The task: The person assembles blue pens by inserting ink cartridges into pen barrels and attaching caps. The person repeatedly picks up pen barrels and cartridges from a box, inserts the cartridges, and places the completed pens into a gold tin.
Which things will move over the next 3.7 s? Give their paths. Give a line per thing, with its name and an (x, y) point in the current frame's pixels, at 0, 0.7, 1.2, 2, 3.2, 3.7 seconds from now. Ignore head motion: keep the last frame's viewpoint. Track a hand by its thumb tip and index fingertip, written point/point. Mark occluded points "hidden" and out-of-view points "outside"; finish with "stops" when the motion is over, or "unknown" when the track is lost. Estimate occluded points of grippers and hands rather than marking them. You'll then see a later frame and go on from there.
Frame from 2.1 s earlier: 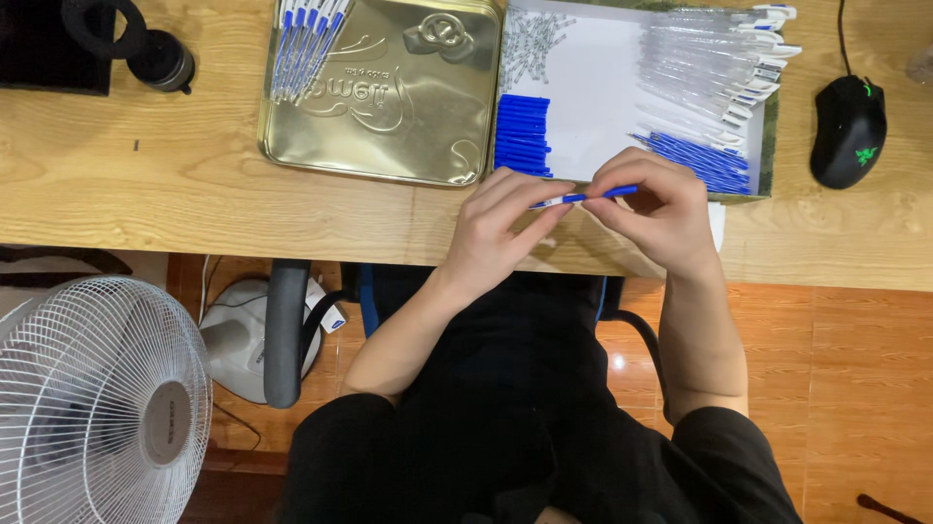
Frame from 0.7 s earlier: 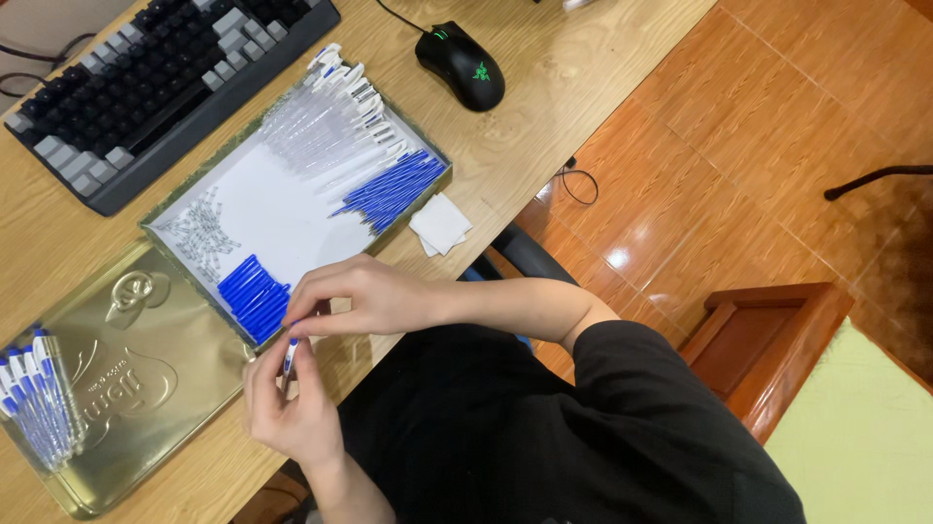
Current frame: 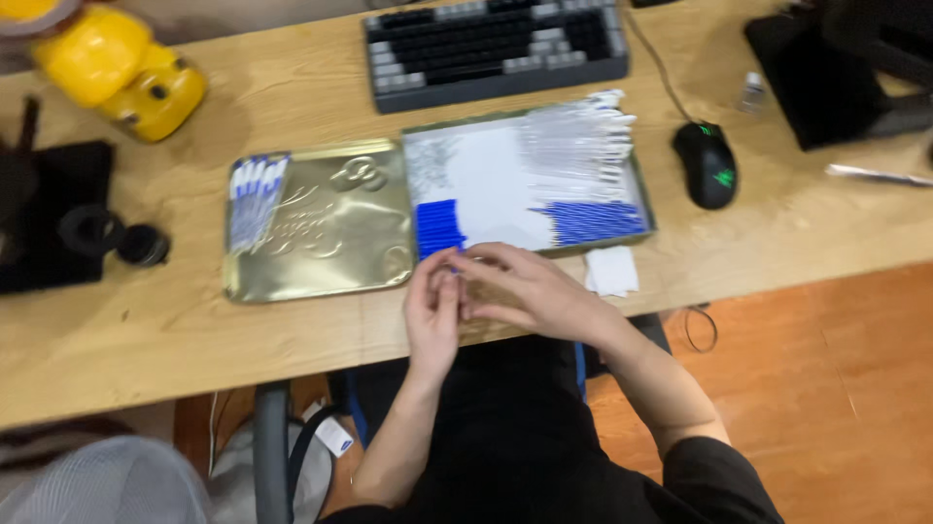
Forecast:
blue and white pen: (458, 288) (446, 293) (445, 305) (443, 298) (312, 237) (312, 237)
left hand: (445, 276)/(453, 253) (396, 286)/(424, 284) (375, 296)/(387, 283) (378, 271)/(398, 273) (306, 445)/(318, 426) (355, 422)/(357, 416)
right hand: (472, 313)/(452, 258) (455, 335)/(462, 329) (461, 349)/(467, 344) (462, 342)/(457, 332) (646, 351)/(638, 350) (639, 354)/(636, 356)

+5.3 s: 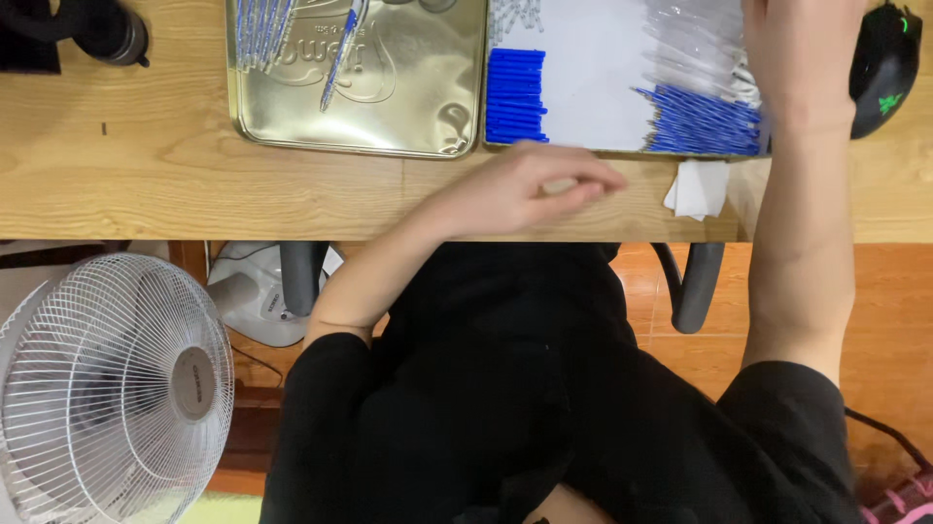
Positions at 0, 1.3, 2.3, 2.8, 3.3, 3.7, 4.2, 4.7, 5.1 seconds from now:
blue and white pen: hidden outside (579, 48) (578, 38) (590, 12) (557, 16) (562, 11) (561, 19) (560, 21)
thin blue ink cartridge: hidden hidden hidden (692, 110) (713, 82) outside outside outside outside
left hand: (597, 192)/(626, 186) (530, 12)/outside (564, 64)/(573, 38) (566, 59)/(579, 29) (573, 31)/(585, 4) (546, 30)/(558, 6) (548, 26)/outside (553, 33)/(566, 8) (552, 32)/(568, 10)
right hand: (714, 33)/(714, 30) (630, 1)/outside (654, 18)/(656, 16) (673, 117)/(687, 120) (721, 97)/(723, 96) outside outside outside outside

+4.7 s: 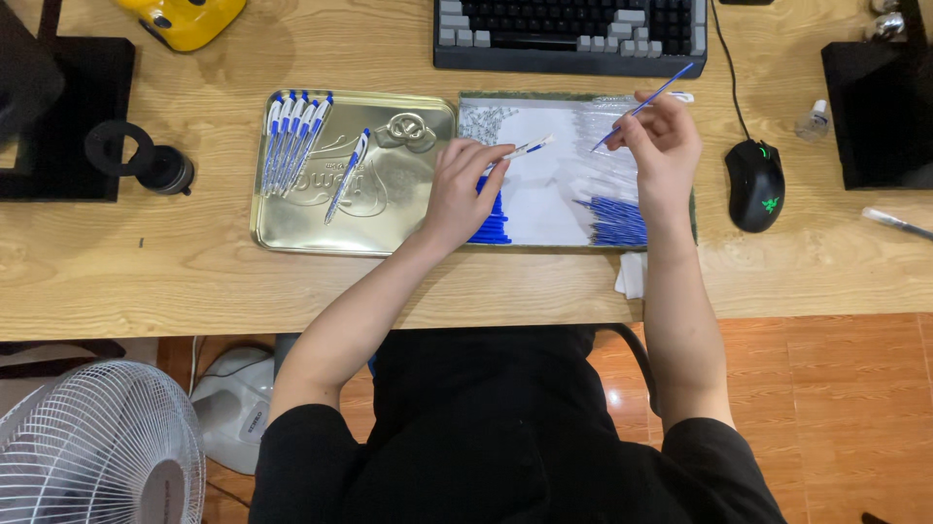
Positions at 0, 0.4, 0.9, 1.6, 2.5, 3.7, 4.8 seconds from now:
blue and white pen: (510, 154) (510, 156) (514, 156) (490, 147) (503, 150) stops
thin blue ink cartridge: (643, 106) (634, 113) (612, 124) hidden hidden hidden hidden
blue pen cap: hidden hidden hidden hidden (507, 190) (552, 131) (566, 113)
left hand: (506, 163)/(513, 147) (506, 162)/(515, 149) (503, 162)/(515, 149) (486, 155)/(492, 141) (498, 158)/(505, 146) stops
right hand: (627, 117)/(638, 95) (634, 118)/(632, 109) (603, 130)/(602, 123) (497, 183)/(505, 177) (516, 201)/(521, 191) (560, 124)/(560, 116) (567, 114)/(577, 102)

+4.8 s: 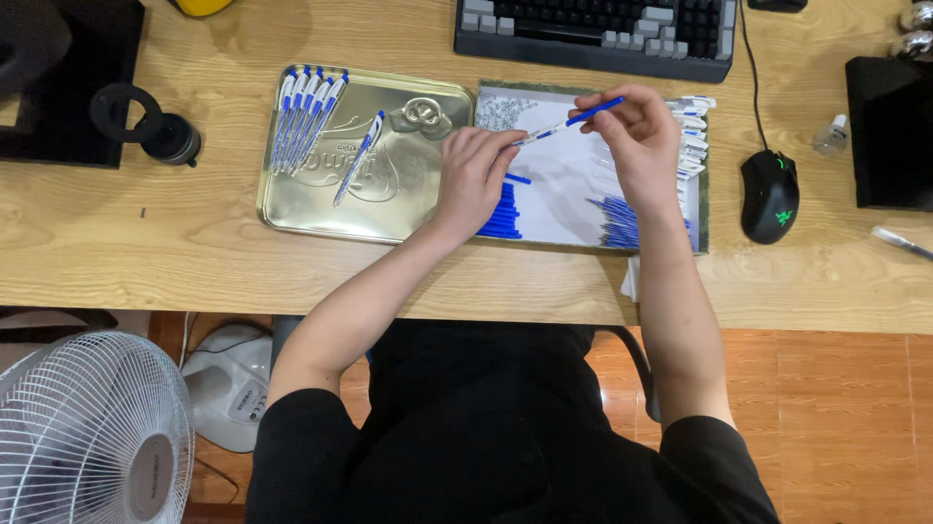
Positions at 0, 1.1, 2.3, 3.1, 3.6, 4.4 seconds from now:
blue and white pen: (523, 141) (536, 141) (554, 161) (560, 199) (582, 229) (382, 164)
blue pen cap: (595, 111) (575, 122) hidden hidden hidden hidden
left hand: (514, 149)/(522, 138) (522, 152)/(529, 138) (529, 160)/(542, 151) (543, 201)/(560, 190) (566, 223)/(580, 214) (380, 175)/(375, 159)
right hand: (596, 112)/(607, 99) (573, 125)/(583, 116) (603, 174)/(601, 156) (598, 231)/(607, 202) (571, 235)/(582, 224) (656, 217)/(657, 201)

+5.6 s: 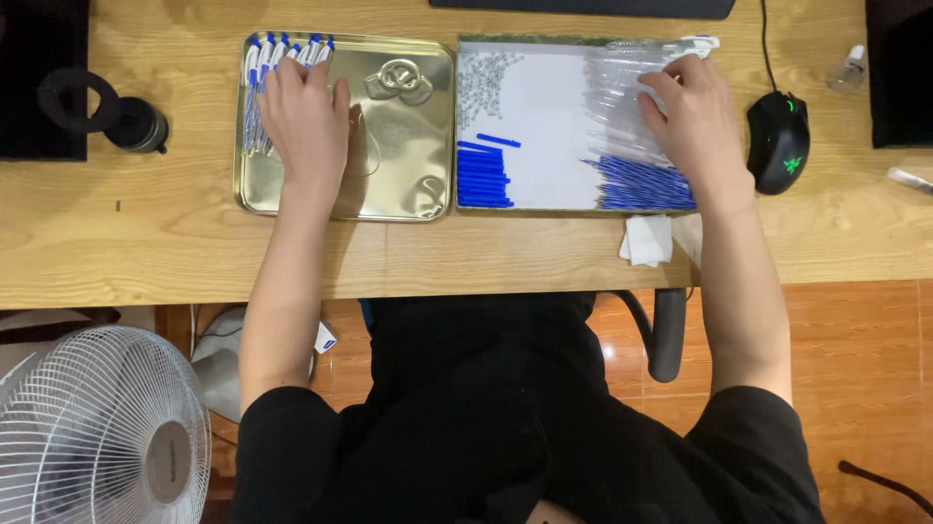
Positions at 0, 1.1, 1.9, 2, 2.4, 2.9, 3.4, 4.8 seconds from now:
blue and white pen: hidden (519, 87) (443, 53) (449, 56) (491, 97) (552, 170) (534, 180) (525, 184)
thin blue ink cartridge: hidden hidden hidden hidden hidden hidden (640, 178) (640, 156)
left hand: (338, 83)/(326, 72) (493, 104)/(496, 81) (437, 78)/(431, 55) (439, 81)/(435, 60) (481, 113)/(483, 81) (527, 187)/(534, 157) (526, 192)/(530, 163) (510, 194)/(510, 180)
right hand: (645, 92)/(645, 79) (546, 81)/(548, 51) (529, 73)/(526, 73) (534, 69)/(546, 80) (552, 99)/(547, 95) (608, 153)/(613, 141) (656, 185)/(659, 192) (628, 161)/(638, 151)

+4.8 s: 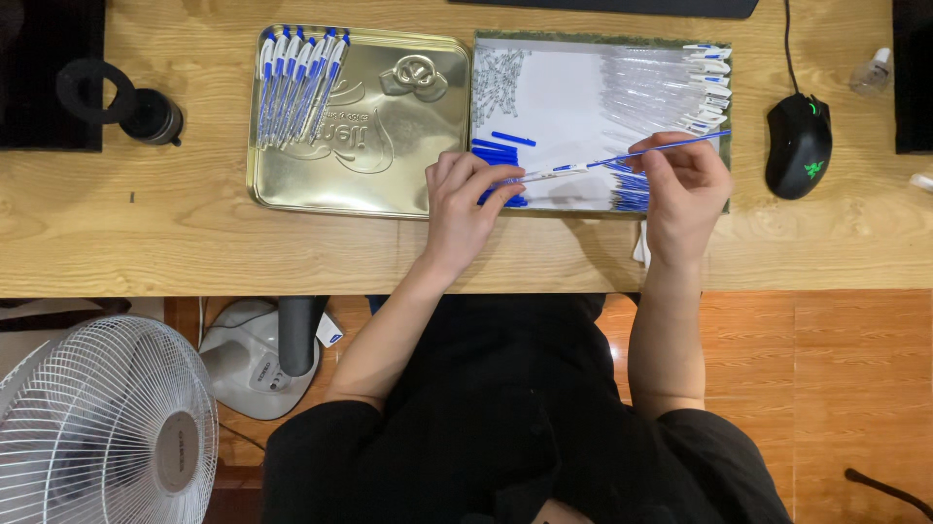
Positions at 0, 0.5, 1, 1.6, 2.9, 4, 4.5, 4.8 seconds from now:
blue and white pen: (536, 176) (505, 149) (520, 149) (517, 144) (548, 159) (548, 167) (549, 185) (384, 99)
blue pen cap: (513, 138) (513, 138) (559, 115) (613, 133) (602, 142) hidden hidden hidden
left hand: (521, 186)/(521, 172) (503, 162)/(495, 151) (513, 164)/(508, 151) (507, 157)/(508, 143) (525, 173)/(527, 157) (525, 180)/(526, 164) (536, 189)/(534, 181) (382, 112)/(375, 106)
right hand: (643, 154)/(654, 144) (541, 138)/(544, 140) (579, 126)/(562, 112) (613, 135)/(618, 130) (602, 146)/(608, 138) (597, 173)/(601, 147) (567, 187)/(570, 174) (618, 168)/(646, 118)

